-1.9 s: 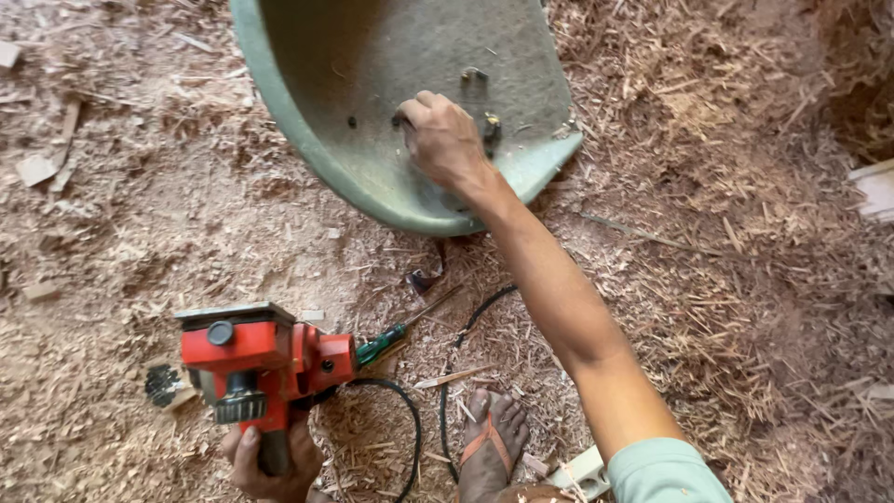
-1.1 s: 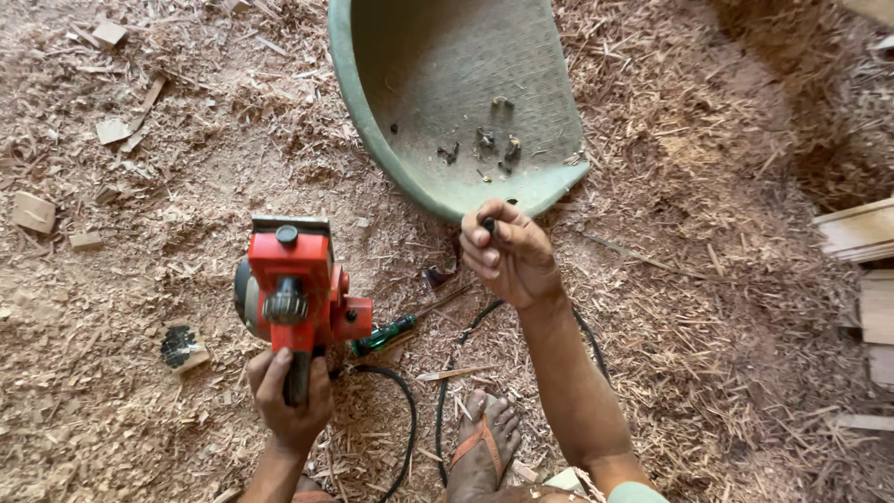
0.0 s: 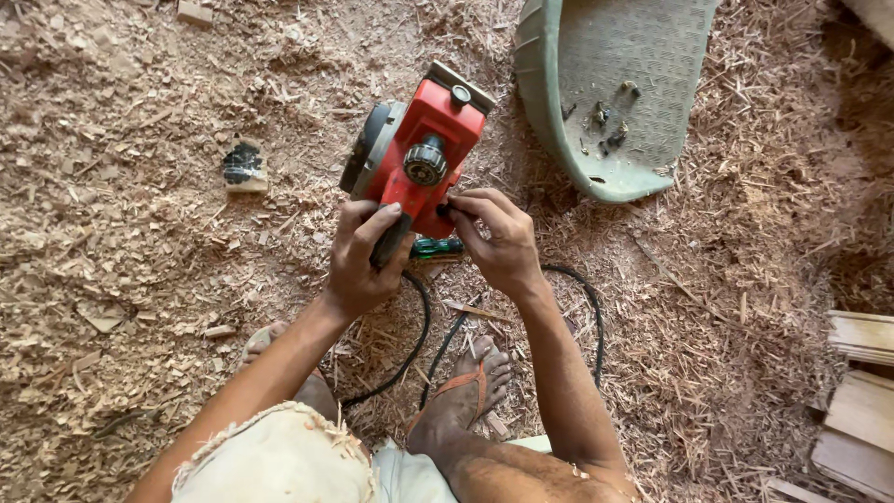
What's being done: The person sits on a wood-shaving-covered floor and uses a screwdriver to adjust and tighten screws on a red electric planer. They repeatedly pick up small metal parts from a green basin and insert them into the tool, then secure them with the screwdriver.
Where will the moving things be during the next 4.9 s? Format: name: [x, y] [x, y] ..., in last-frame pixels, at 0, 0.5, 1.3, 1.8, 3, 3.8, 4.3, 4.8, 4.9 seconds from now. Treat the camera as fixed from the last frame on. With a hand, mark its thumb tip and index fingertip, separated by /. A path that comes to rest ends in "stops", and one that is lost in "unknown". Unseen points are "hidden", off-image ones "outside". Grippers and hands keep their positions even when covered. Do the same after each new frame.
right hand: [455, 216]/[453, 201] [454, 221]/[448, 212] [446, 234]/[438, 210] [452, 229]/[449, 202] [454, 211]/[454, 191] [442, 206]/[448, 197] [453, 210]/[453, 205] [453, 207]/[450, 203] [455, 199]/[448, 195]

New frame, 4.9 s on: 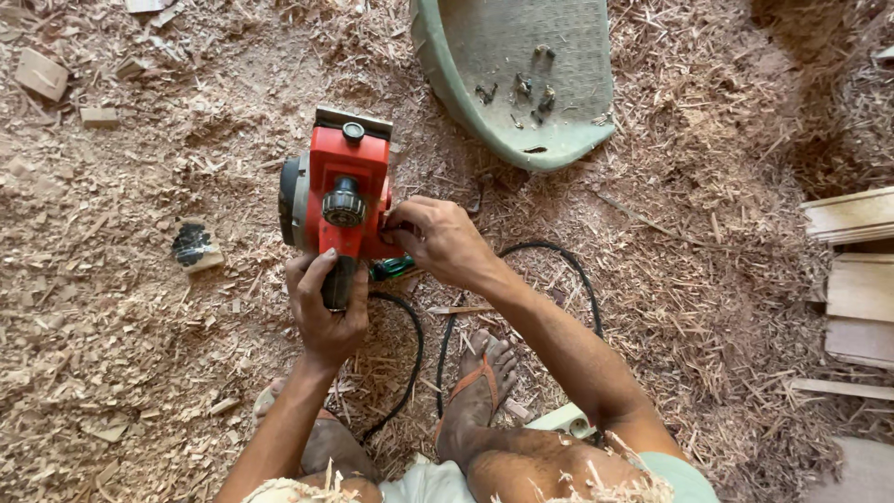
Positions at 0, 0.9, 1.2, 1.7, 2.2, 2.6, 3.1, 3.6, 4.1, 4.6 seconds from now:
small black round cap: hidden hidden hidden [391, 235] hidden hidden hidden hidden [391, 221] [394, 216]
left hand: [364, 270]/[329, 253] [366, 271]/[334, 256] [364, 273]/[332, 257] [367, 275]/[333, 260] [365, 272]/[332, 254] [364, 272]/[331, 250] [369, 267]/[334, 242] [362, 262]/[333, 232] [367, 265]/[330, 244] [355, 268]/[324, 232]
right hand: [395, 229]/[389, 226] [399, 234]/[400, 230] [402, 231]/[404, 233] [402, 244]/[397, 227] [395, 230]/[397, 226] [396, 224]/[395, 225] [399, 226]/[399, 219] [391, 220]/[401, 218] [477, 206]/[476, 200] [417, 255]/[403, 233]

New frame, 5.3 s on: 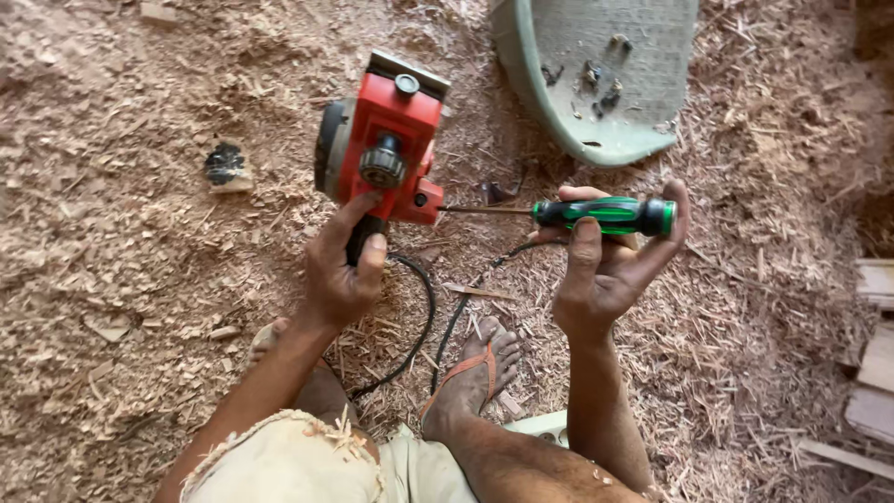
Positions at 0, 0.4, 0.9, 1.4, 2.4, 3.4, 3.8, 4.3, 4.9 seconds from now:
red electric planer: [383, 147] [383, 145] [391, 144] [386, 141] [387, 144] [387, 133] [380, 130] [377, 120] [376, 119]
green-handled screwdriver: [580, 214] [530, 200] [414, 197] [373, 198] [364, 171] [440, 161] [451, 162] stops
small black round cap: [420, 200] [417, 198] [417, 196] [412, 198] [410, 197] [416, 187] [416, 181] [417, 175] [417, 173]
left hand: [372, 238]/[372, 197] [374, 237]/[369, 194] [378, 232]/[377, 189] [373, 231]/[376, 190] [377, 227]/[380, 190] [375, 221]/[374, 181] [373, 218]/[370, 177] [371, 212]/[368, 172] [369, 212]/[365, 170]
right hand: [591, 220]/[667, 190] [561, 209]/[621, 189] [489, 196]/[559, 167] [465, 186]/[474, 166] [444, 172]/[453, 98] [444, 175]/[438, 105] [444, 155]/[453, 102] [436, 141]/[462, 118] [437, 132]/[455, 82]

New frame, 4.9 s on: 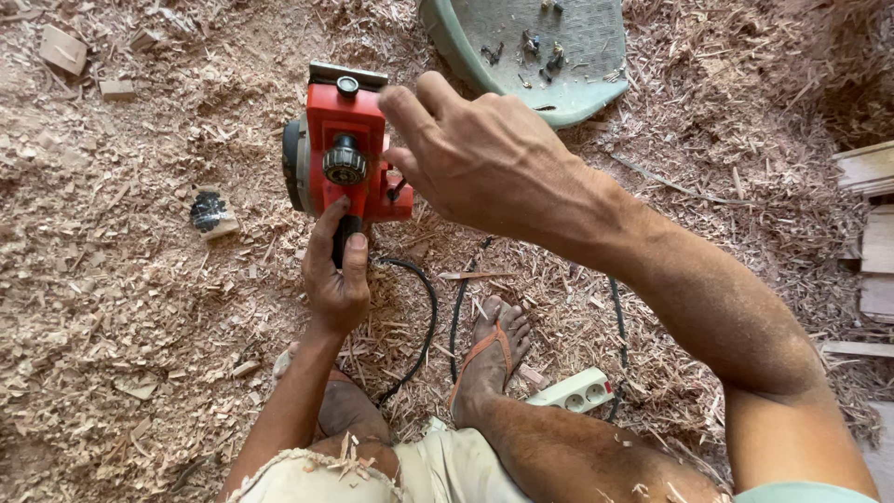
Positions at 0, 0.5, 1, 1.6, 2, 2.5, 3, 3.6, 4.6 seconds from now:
red electric planer: [342, 154] [324, 160] [370, 152] [380, 277] [391, 267] [400, 237] [415, 215] [423, 206] [447, 196]
green-handled screwdriver: [400, 184] [436, 150] [544, 238] [560, 208] stops
left hand: [354, 240]/[342, 202] [351, 245]/[308, 214] [375, 179]/[356, 187] [324, 281]/[337, 288] [334, 280]/[351, 269] [341, 253]/[333, 230] [360, 263]/[356, 231] [389, 266]/[404, 263] [408, 254]/[412, 237]
right hand: [390, 156]/[398, 107] [433, 157]/[450, 138] [538, 242]/[536, 239] [550, 217]/[544, 218] [529, 231]/[524, 228] [518, 243]/[524, 238] [489, 363]/[502, 358] [494, 387]/[525, 386] [477, 268]/[516, 265]

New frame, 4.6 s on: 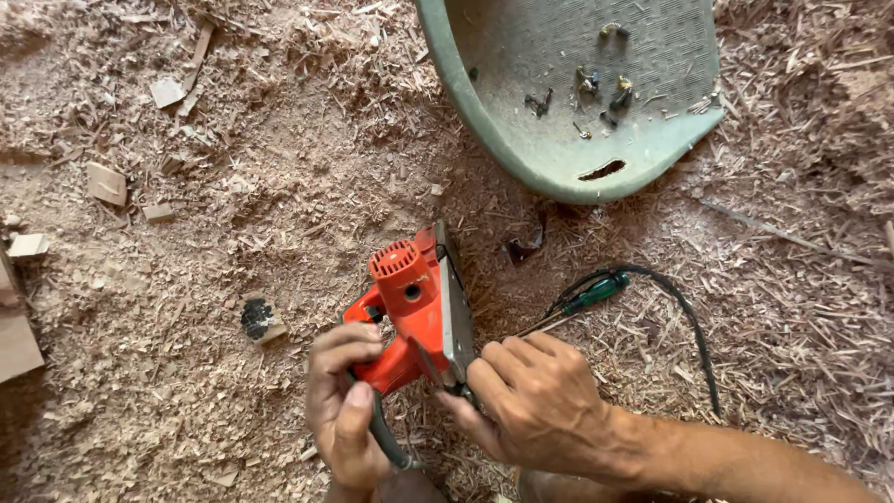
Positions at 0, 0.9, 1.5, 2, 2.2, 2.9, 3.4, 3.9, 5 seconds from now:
red electric planer: [416, 310] [414, 378] [410, 370] [411, 372] [416, 371] [419, 373] [414, 372] [413, 376] [467, 373]
left hand: [366, 392]/[378, 360] [348, 370]/[366, 391] [334, 367]/[352, 381] [344, 375]/[360, 385] [348, 374]/[370, 384] [350, 373]/[374, 380] [346, 373]/[369, 381] [339, 376]/[360, 379] [408, 386]/[417, 389]
right hand: [448, 399]/[492, 395] [458, 441]/[472, 427] [483, 331]/[482, 319] [467, 420]/[464, 323] [473, 427]/[472, 324] [475, 425]/[479, 326] [474, 422]/[482, 322] [610, 412]/[598, 420] [627, 342]/[626, 304]

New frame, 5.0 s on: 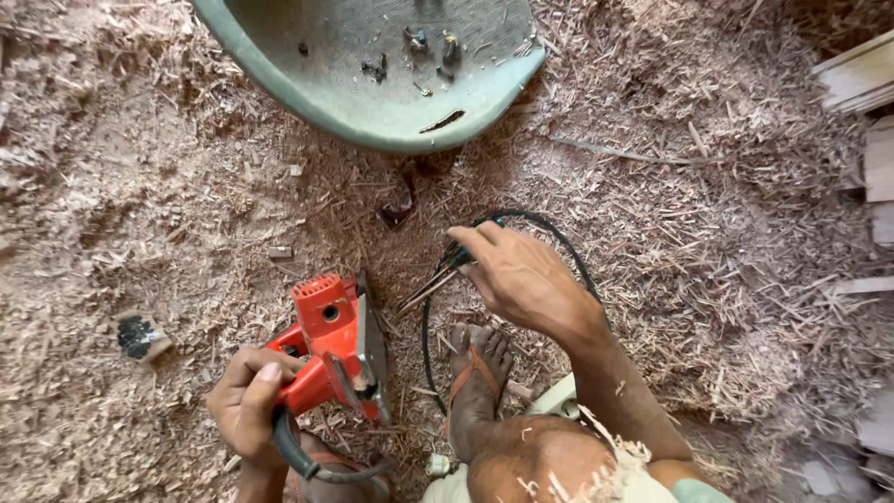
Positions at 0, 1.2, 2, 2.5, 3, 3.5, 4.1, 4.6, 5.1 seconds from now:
red electric planer: [332, 347] [343, 356] [342, 362] [351, 345] [355, 330] [362, 325] stops
small brass-tipped metal part: [426, 92] [426, 92] [426, 92] [426, 92] [426, 92] hidden hidden outside outside
left hand: [265, 375]/[284, 376] [306, 384]/[313, 385] [301, 391]/[313, 386] [307, 379]/[313, 376] [332, 363]/[328, 365] [332, 368]/[326, 373] [335, 370]/[324, 371] [342, 370]/[322, 375] [336, 367]/[330, 369]
right hand: [469, 273]/[463, 238] outside [500, 409]/[479, 369] [513, 63]/[526, 73] [483, 47]/[491, 38] [434, 8]/[415, 0] [436, 14]/[431, 8] [437, 49]/[432, 61] [459, 47]/[447, 62]

